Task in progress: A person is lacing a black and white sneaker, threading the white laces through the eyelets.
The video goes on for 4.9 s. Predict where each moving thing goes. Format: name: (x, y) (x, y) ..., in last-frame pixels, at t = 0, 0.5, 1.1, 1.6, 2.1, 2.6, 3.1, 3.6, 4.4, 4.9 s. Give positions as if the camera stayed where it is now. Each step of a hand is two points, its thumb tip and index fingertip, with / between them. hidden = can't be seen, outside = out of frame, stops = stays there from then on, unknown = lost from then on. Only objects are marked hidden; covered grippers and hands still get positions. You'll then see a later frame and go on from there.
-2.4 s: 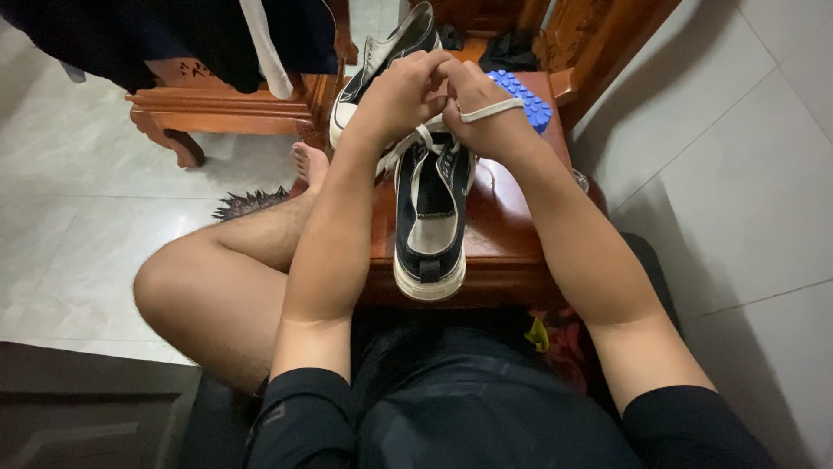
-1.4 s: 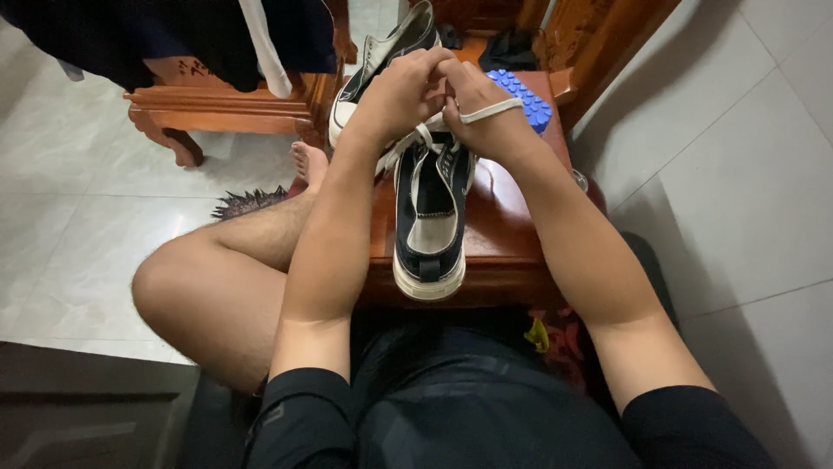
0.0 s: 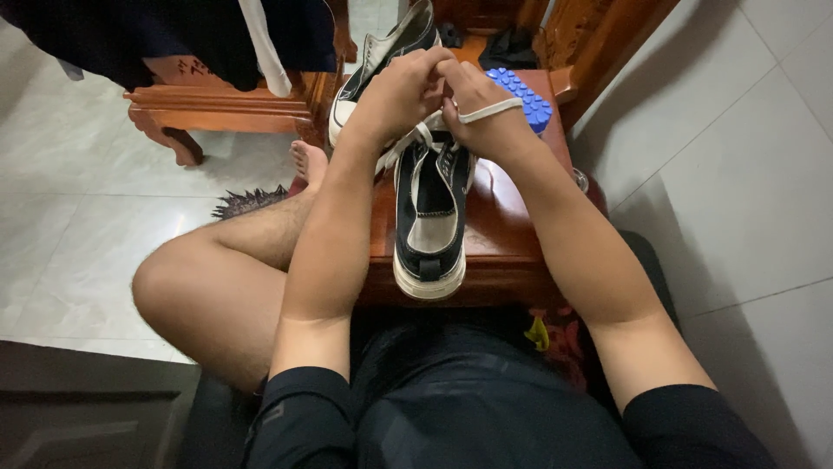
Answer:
left hand: (438, 90)/(455, 65) (438, 94)/(456, 65) (439, 98)/(451, 73) (440, 99)/(451, 75) (445, 97)/(450, 76) (442, 97)/(452, 77) (436, 97)/(447, 77) (440, 98)/(446, 81) stops
right hand: (448, 101)/(441, 83) (451, 100)/(440, 80) (452, 103)/(440, 82) (453, 105)/(441, 82) (452, 106)/(442, 87) (454, 106)/(442, 87) (445, 103)/(442, 91) (446, 102)/(445, 97) stops

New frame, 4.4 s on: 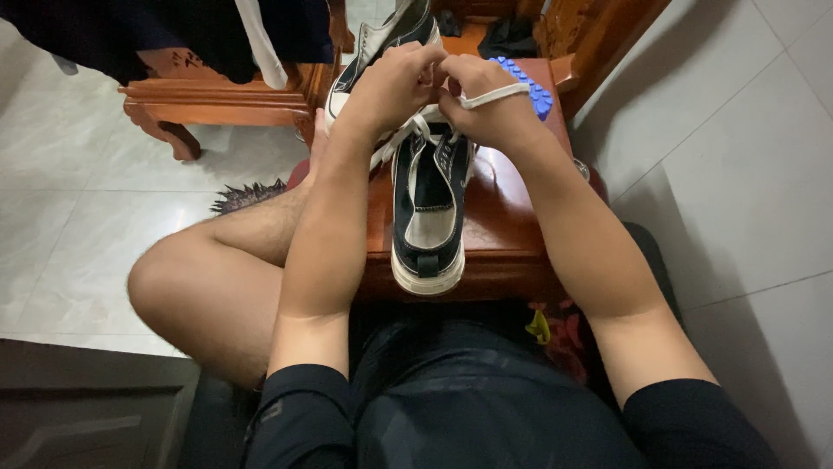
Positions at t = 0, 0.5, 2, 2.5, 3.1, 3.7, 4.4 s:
left hand: (437, 88)/(442, 73) (436, 90)/(438, 77) (448, 76)/(448, 67) (440, 85)/(446, 71) (437, 89)/(446, 74) stops

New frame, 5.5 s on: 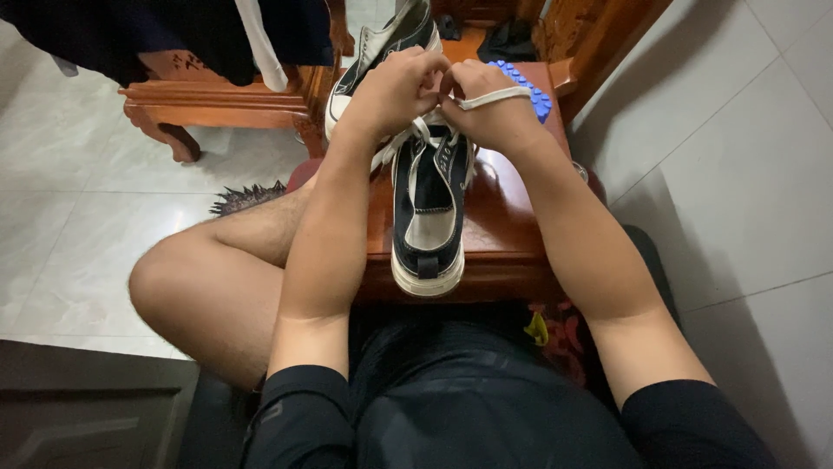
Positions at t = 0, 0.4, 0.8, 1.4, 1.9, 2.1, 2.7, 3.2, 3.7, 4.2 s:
white shoelace: (450, 107) (451, 106) (451, 106) (476, 98) (473, 98) (468, 98) (442, 101) (459, 83) (439, 85) (441, 68)
left hand: (434, 95)/(444, 79) (435, 92)/(445, 78) (434, 91)/(446, 77) (469, 112)/(428, 127) (441, 148)/(462, 134) (451, 113)/(462, 109) (420, 44)/(427, 32) (448, 111)/(456, 65) (434, 55)/(429, 65) (396, 33)/(404, 22)
right hand: (447, 100)/(452, 98) (446, 100)/(452, 97) (449, 97)/(451, 92) (511, 4)/(504, 8) (512, 2)/(500, 14) (506, 6)/(491, 28) (418, 107)/(442, 112) (451, 53)/(453, 66) (443, 73)/(442, 66) (434, 78)/(434, 90)

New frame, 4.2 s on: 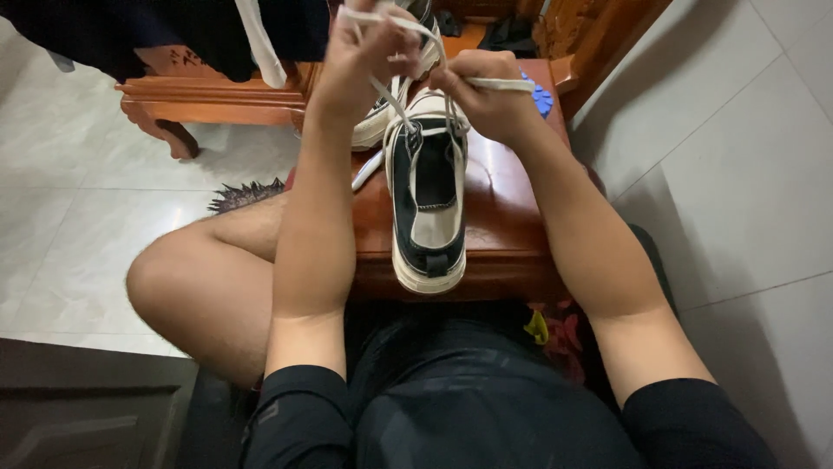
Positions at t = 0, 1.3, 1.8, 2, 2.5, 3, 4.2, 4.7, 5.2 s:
white shoelace: (440, 63) (439, 94) (412, 78) (401, 80) (402, 86) (418, 83) (388, 100) (394, 102) (394, 90)
left hand: (394, 26)/(403, 15) (448, 78)/(452, 73) (391, 6)/(400, 4) outside (421, 43)/(420, 1) (439, 62)/(432, 42) outside/(330, 18) (396, 10)/outside outside
right hand: (434, 73)/(434, 84) (415, 115)/(419, 80) (411, 118)/(447, 131) (414, 119)/(452, 135) (423, 111)/(447, 122) (432, 72)/(437, 96) (420, 129)/(429, 128) (428, 131)/(446, 137) (441, 59)/(443, 94)

